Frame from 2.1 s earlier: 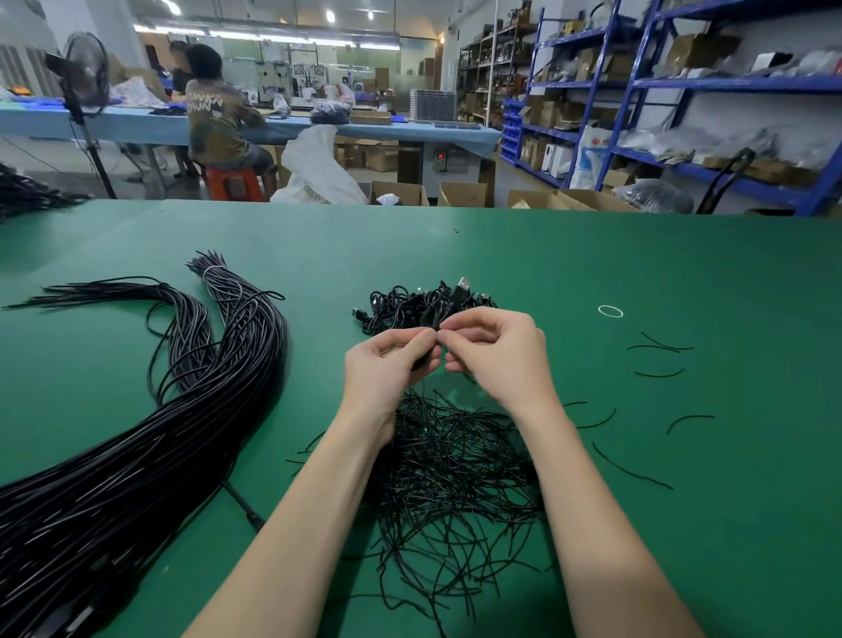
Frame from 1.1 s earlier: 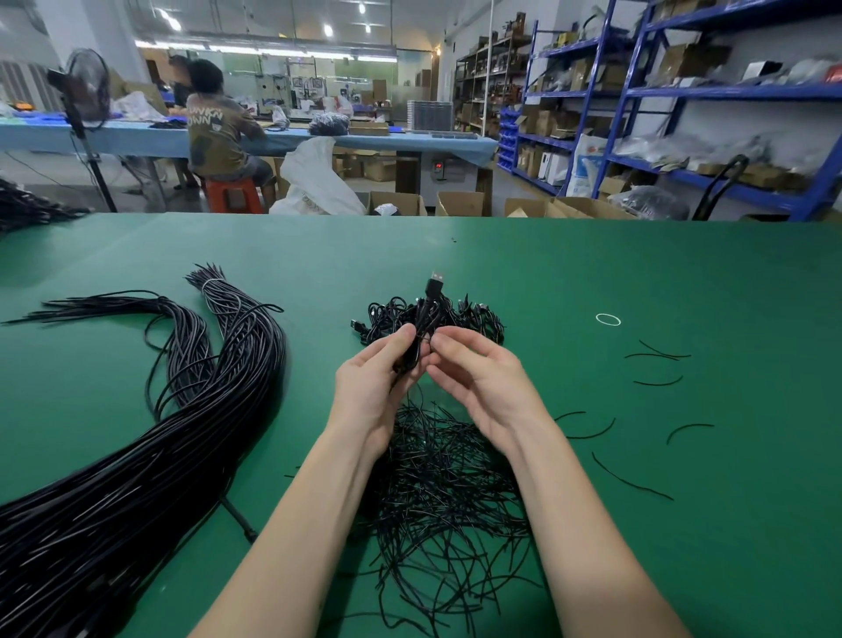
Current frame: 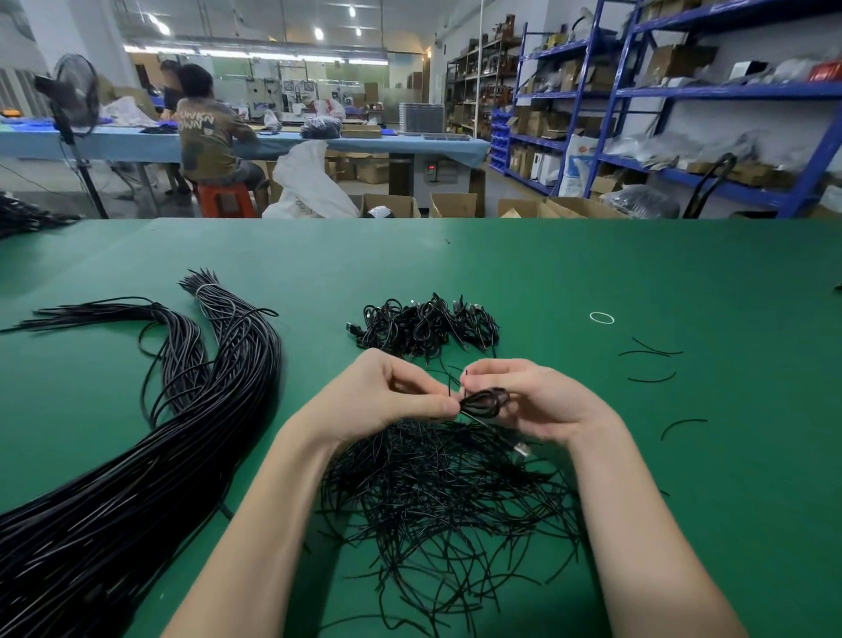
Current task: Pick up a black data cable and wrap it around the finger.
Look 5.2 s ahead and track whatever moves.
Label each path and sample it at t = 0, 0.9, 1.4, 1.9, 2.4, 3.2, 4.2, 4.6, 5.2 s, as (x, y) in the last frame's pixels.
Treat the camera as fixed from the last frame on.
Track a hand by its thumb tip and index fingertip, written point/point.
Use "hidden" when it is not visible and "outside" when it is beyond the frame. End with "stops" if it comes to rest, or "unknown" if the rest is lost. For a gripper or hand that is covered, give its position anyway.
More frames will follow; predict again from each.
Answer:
black USB data cable: (479, 404) (413, 367) (416, 342) (429, 340) (428, 356) (438, 344) (423, 347) (435, 355) (424, 350)
short black tie: (454, 387) (422, 345) (427, 342) (441, 340) (430, 349) (439, 361) (429, 345) (443, 361) (432, 347)
left hand: (459, 407)/(459, 398) (437, 358)/(426, 352) (431, 345)/(426, 340) (447, 352)/(441, 343) (433, 355)/(438, 359) (438, 364)/(438, 349) (425, 349)/(420, 335) (439, 356)/(432, 341) (430, 349)/(427, 337)
right hand: (454, 390)/(454, 383) (435, 350)/(431, 349) (431, 341)/(430, 340) (447, 338)/(441, 338) (436, 348)/(435, 346) (437, 359)/(439, 357) (429, 341)/(435, 340) (441, 359)/(439, 367) (432, 344)/(438, 357)

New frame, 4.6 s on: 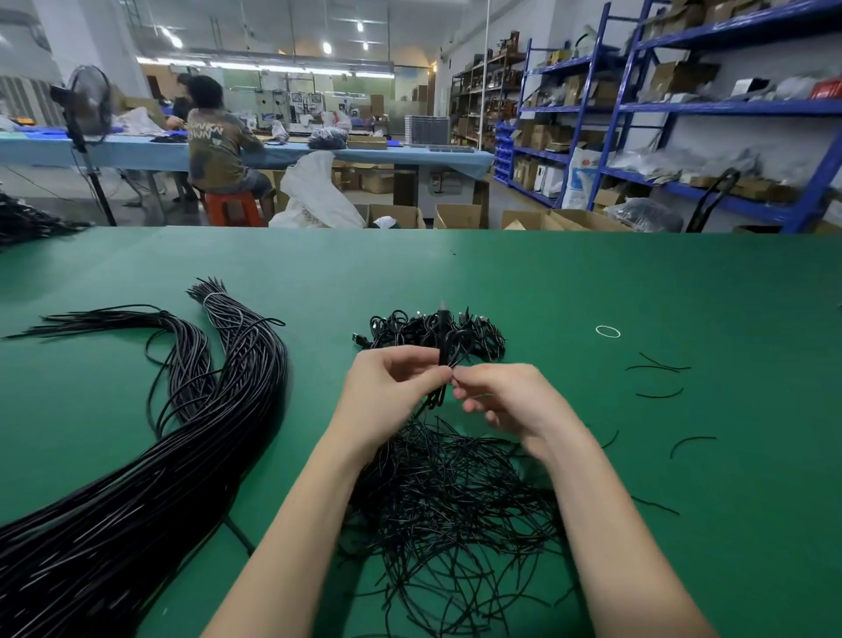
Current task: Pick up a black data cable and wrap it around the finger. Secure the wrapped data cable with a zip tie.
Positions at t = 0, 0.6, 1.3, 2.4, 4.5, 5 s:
black USB data cable: (443, 368) (433, 363) (430, 363) (428, 360) hidden hidden
short black tie: (451, 374) (441, 360) (439, 363) (436, 362) hidden hidden
left hand: (448, 369)/(441, 353) (439, 363)/(436, 350) (435, 362)/(431, 352) (433, 358)/(425, 347) unknown
right hand: (449, 372)/(447, 380) (441, 358)/(447, 371) (440, 365)/(444, 362) (439, 360)/(434, 368) (263, 391)/(238, 392) (258, 401)/(243, 402)

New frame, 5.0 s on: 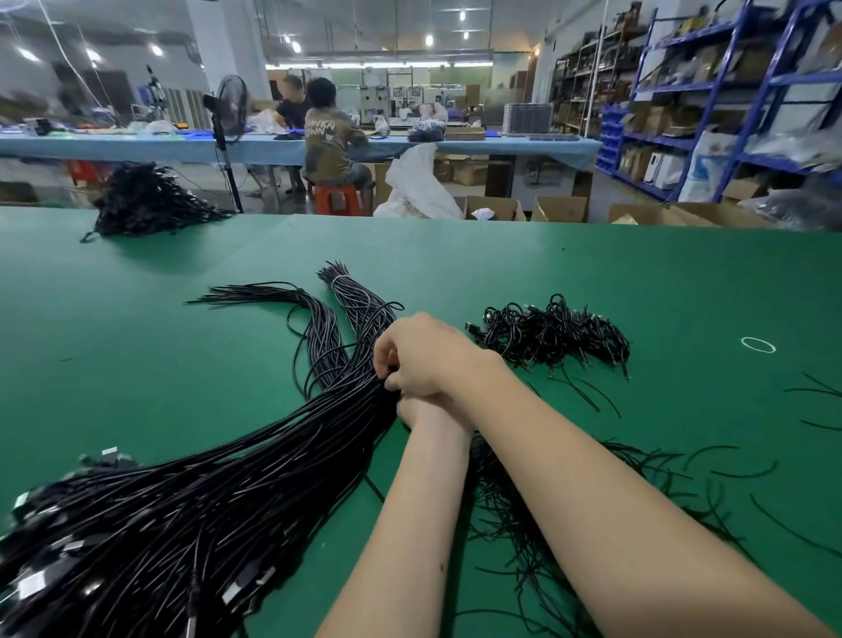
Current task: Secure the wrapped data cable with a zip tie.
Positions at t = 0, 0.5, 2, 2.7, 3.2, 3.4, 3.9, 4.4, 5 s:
black USB data cable: hidden (406, 331) (572, 392) (542, 399) (525, 367) (516, 353) (546, 391) (525, 359) (516, 336)
right hand: (391, 377)/(379, 376) (416, 326)/(403, 328) (637, 448)/(647, 458) (550, 416)/(583, 449) (553, 319)/(548, 330) (541, 365)/(535, 391) (589, 371)/(605, 367) (562, 328)/(560, 354) (564, 373)/(562, 410)

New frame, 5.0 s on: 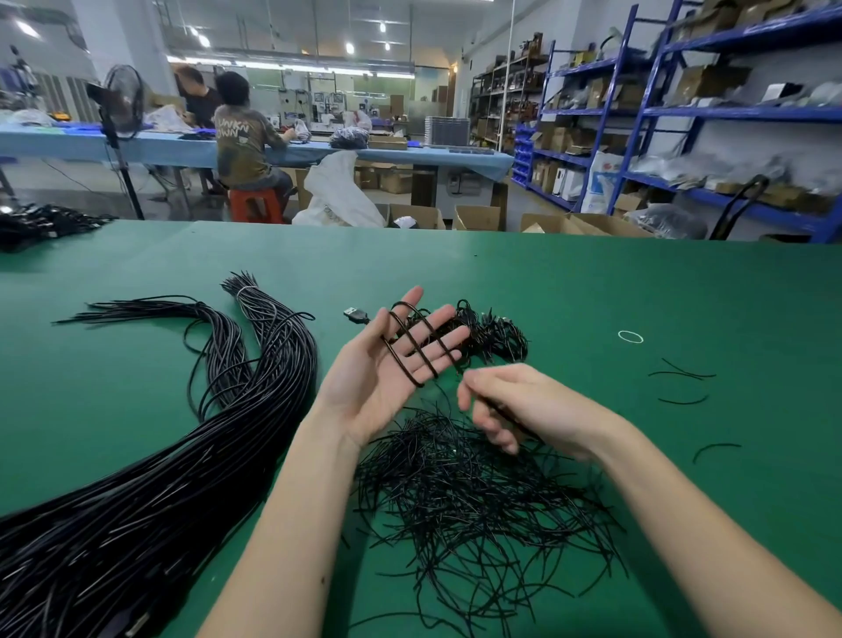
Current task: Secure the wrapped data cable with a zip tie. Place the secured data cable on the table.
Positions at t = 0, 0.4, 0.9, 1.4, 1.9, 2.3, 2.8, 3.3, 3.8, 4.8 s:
black USB data cable: (416, 342) (448, 381) (447, 378) (447, 369) (437, 378) (436, 389) (464, 427) (472, 379) (476, 369) (460, 364)
left hand: (395, 308)/(434, 295) (453, 338)/(496, 345) (465, 331)/(494, 374) (455, 318)/(502, 344) (438, 337)/(468, 358) (461, 350)/(477, 357) (506, 415)/(521, 424) (475, 355)/(479, 380) (488, 363)/(498, 382) (462, 370)/(455, 372)
right hand: (460, 374)/(459, 409) (482, 374)/(474, 378) (490, 368)/(470, 368) (493, 383)/(476, 382) (454, 351)/(460, 357) (450, 378)/(453, 377) (432, 377)/(430, 379) (477, 350)/(470, 357) (482, 334)/(480, 340) (484, 359)/(493, 363)

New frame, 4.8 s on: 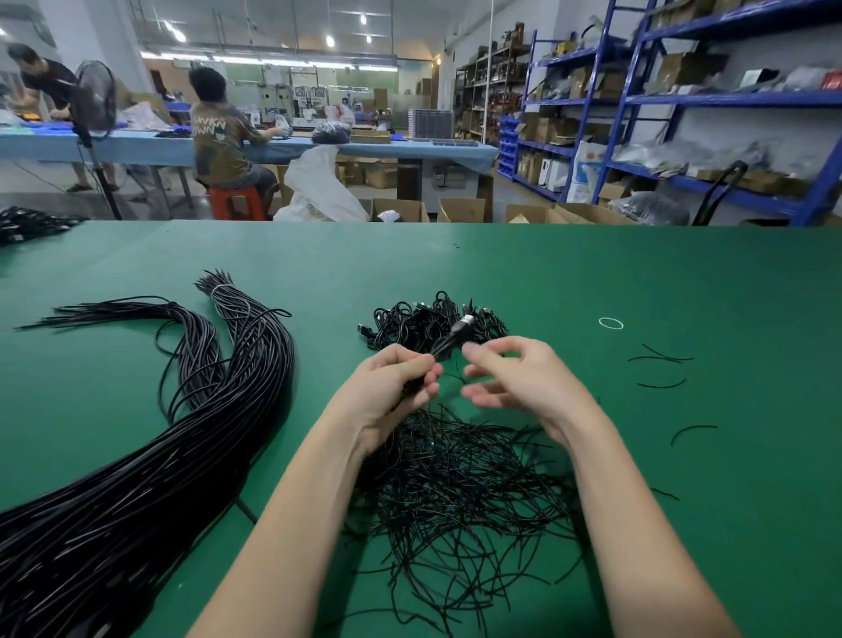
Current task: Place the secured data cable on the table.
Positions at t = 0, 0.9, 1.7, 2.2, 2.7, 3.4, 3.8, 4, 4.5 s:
black USB data cable: (434, 355) (408, 347) (436, 349) (446, 346) (443, 340) (460, 367) (450, 361) (428, 357) (437, 355)
short black tie: hidden (463, 379) (437, 344) (448, 345) (447, 344) (460, 372) (444, 354) (429, 340) (441, 351)
left hand: (436, 361)/(429, 363) (412, 345)/(406, 344) (436, 349)/(436, 353) (442, 344)/(443, 348) (436, 339)/(440, 341) (452, 364)/(458, 368) (446, 366)/(447, 360) (434, 350)/(434, 348) (441, 356)/(440, 349)
right hand: (458, 349)/(468, 353) (455, 365)/(456, 368) (445, 352)/(429, 335) (453, 352)/(448, 350) (444, 349)/(439, 356) (465, 378)/(455, 379) (450, 345)/(447, 348) (439, 333)/(435, 340) (451, 354)/(447, 353)

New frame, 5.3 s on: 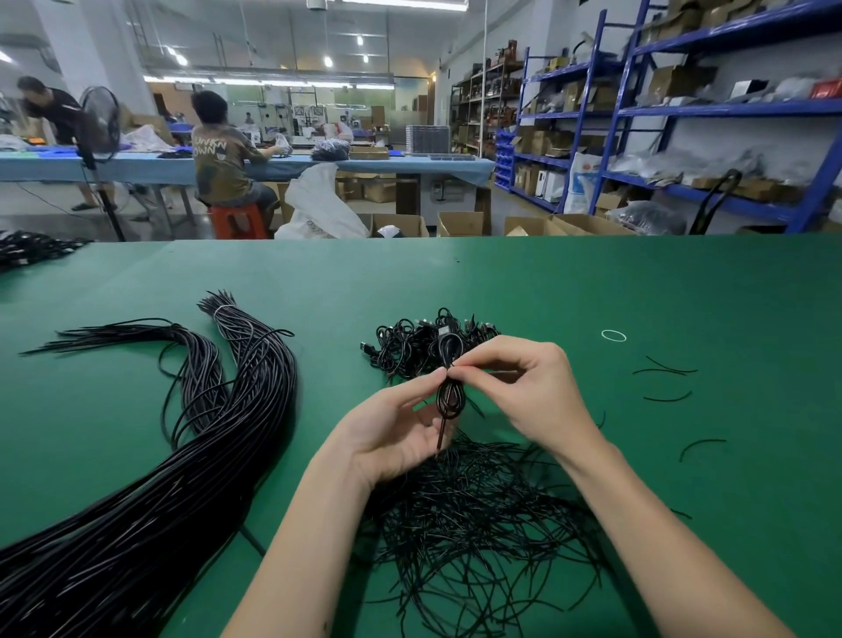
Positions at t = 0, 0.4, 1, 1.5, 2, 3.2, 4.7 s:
black USB data cable: (450, 376) (452, 389) (446, 372) (430, 375) (438, 370) (432, 371) (447, 368)
left hand: (455, 379)/(463, 381) (457, 393)/(463, 393) (451, 373)/(445, 357) (434, 378)/(431, 368) (450, 375)/(443, 362) (432, 372)/(432, 367) (453, 370)/(447, 359)
right hand: (453, 370)/(456, 366) (461, 385)/(454, 380) (455, 362)/(457, 368) (439, 389)/(438, 372) (451, 366)/(450, 381) (441, 376)/(442, 373) (451, 375)/(456, 378)

